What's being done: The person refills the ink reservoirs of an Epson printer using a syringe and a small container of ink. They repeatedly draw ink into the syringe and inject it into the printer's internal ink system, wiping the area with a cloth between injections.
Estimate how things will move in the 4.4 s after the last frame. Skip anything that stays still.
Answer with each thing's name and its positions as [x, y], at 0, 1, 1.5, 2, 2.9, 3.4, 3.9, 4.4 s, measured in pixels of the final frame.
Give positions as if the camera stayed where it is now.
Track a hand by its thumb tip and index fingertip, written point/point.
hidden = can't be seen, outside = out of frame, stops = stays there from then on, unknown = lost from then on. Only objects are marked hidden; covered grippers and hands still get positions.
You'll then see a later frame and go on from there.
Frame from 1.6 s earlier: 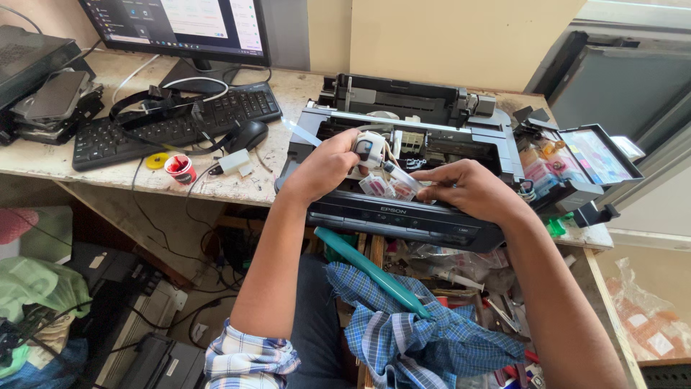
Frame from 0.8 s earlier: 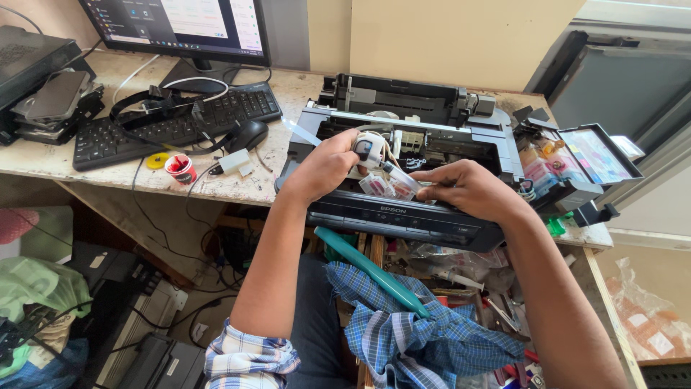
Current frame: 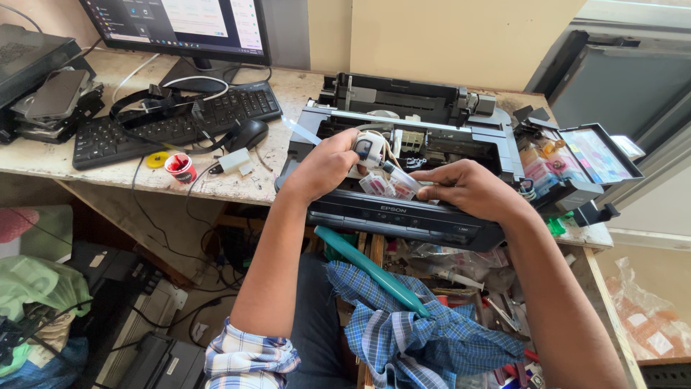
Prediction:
clear plastic syringe: [404, 178] [405, 178] [406, 177] [406, 177] [429, 150] [436, 149] stops
white ink damper cartridge: [369, 149] [369, 149] [369, 149] [368, 149] [372, 142] [376, 159] stops
left hand: [355, 154]/[369, 150] [353, 160]/[370, 149] [353, 160]/[368, 152] [352, 159]/[366, 153] [367, 165]/[374, 141] [375, 182]/[375, 169] [376, 187]/[376, 170] [378, 190]/[373, 172]
right hand: [418, 195]/[409, 176] [418, 194]/[409, 176] [418, 193]/[410, 175] [420, 190]/[410, 171] [440, 152]/[436, 140] [449, 147]/[456, 136] [446, 150]/[454, 137] [445, 152]/[453, 139]

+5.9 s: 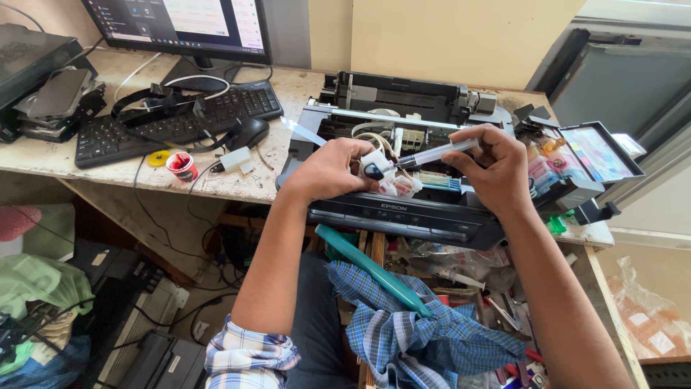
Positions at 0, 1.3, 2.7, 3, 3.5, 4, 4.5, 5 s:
clear plastic syringe: [436, 153] [437, 153] [442, 140] [438, 139] [430, 142] [445, 137] [320, 83] [94, 150]
white ink damper cartridge: [377, 165] [377, 167] [389, 170] [384, 185] [372, 186] stops
left hand: [381, 193]/[378, 172] [380, 193]/[377, 171] [375, 185]/[376, 163] [375, 182]/[374, 161] [367, 165]/[366, 157] [428, 159]/[439, 129] [312, 95]/[327, 78] [27, 152]/[89, 142]
right hand: [445, 154]/[454, 141] [443, 158]/[453, 142] [473, 127]/[467, 127] [468, 132]/[464, 129] [458, 138]/[460, 134] [449, 148]/[453, 142] [444, 153]/[451, 132] [431, 162]/[437, 144]

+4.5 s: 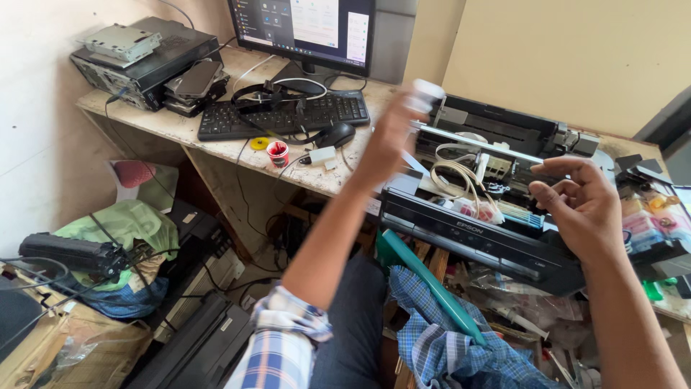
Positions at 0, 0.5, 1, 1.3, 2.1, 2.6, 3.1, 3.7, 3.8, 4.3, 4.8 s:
clear plastic syringe: [423, 99] [222, 127] [232, 137] [236, 137] [245, 137] [248, 136] [253, 131] [252, 129] [252, 129] [249, 127] [255, 133]
left hand: [412, 109]/[431, 96] [179, 120]/[220, 120] [203, 121]/[232, 140] [211, 120]/[237, 138] [224, 117]/[240, 134] [230, 117]/[240, 132] [232, 124]/[245, 122] [237, 122]/[247, 121] [236, 123]/[248, 122] [207, 118]/[250, 127] [235, 125]/[249, 126]
right hand: [535, 186]/[547, 167] [518, 193]/[528, 176] [516, 197]/[527, 180] [515, 198]/[525, 181] [512, 199]/[523, 183] stops

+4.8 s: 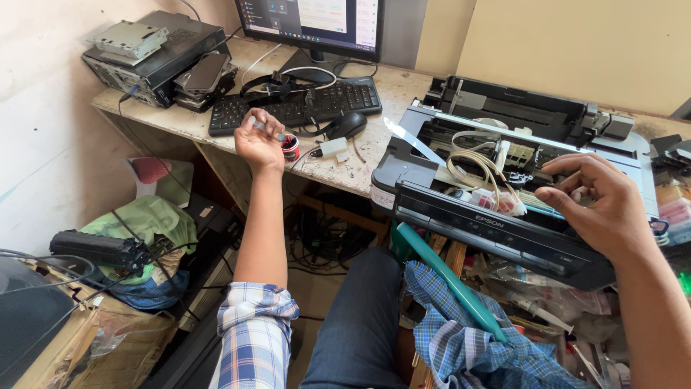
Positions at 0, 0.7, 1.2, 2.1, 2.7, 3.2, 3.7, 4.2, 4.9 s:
clear plastic syringe: [267, 129] [261, 124] [267, 126] [267, 126] [375, 212] [424, 293] [447, 303] [442, 304] [432, 305]
left hand: [246, 121]/[260, 122] [235, 115]/[261, 123] [250, 121]/[262, 120] [247, 120]/[261, 117] [346, 204]/[361, 209] [416, 288]/[426, 308] [437, 297]/[463, 312] [443, 308]/[437, 320] [418, 303]/[433, 319]

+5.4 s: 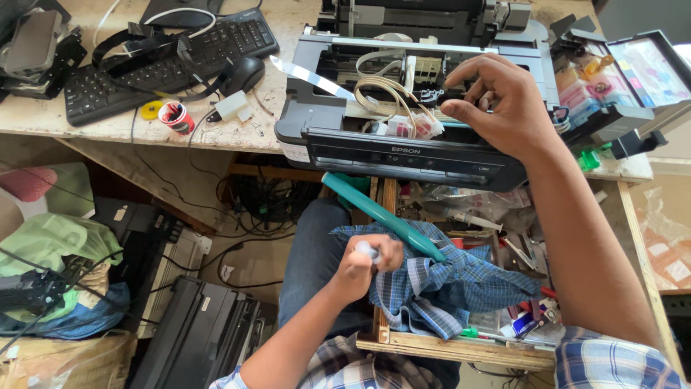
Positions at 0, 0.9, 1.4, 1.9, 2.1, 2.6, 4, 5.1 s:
clear plastic syringe: [367, 251] [381, 262] [385, 262] [384, 264] [384, 266] [383, 263] [152, 145] [140, 125]
small red ink cup: [176, 118] [176, 118] [176, 118] [176, 118] [176, 118] [176, 118] [174, 127] [162, 117]
left hand: [368, 250]/[377, 267] [387, 259]/[385, 270] [362, 262]/[388, 272] [350, 256]/[386, 274] [378, 269]/[386, 274] [377, 271]/[385, 273] [188, 134]/[126, 122] [172, 118]/[120, 96]

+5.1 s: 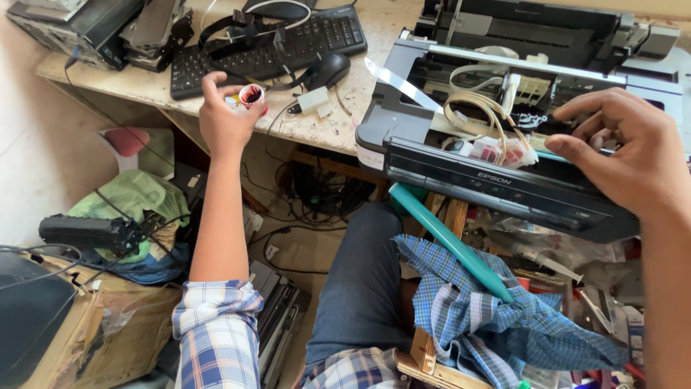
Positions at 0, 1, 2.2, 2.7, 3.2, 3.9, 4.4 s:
blue checked cloth: [494, 321] [494, 321] [515, 310] [324, 201] [177, 168] [348, 210] [348, 172]
teal plastic tube: [451, 242] [451, 242] [437, 215] hidden hidden hidden hidden
left hand: [262, 102]/[223, 77] [263, 114]/[230, 85] [498, 300]/[521, 265] [239, 181]/[225, 153] [191, 185]/[167, 193] [343, 210]/[331, 203] [354, 170]/[352, 169]
right hand: [548, 143]/[565, 117] [553, 144]/[570, 116] [560, 134]/[582, 135] unknown

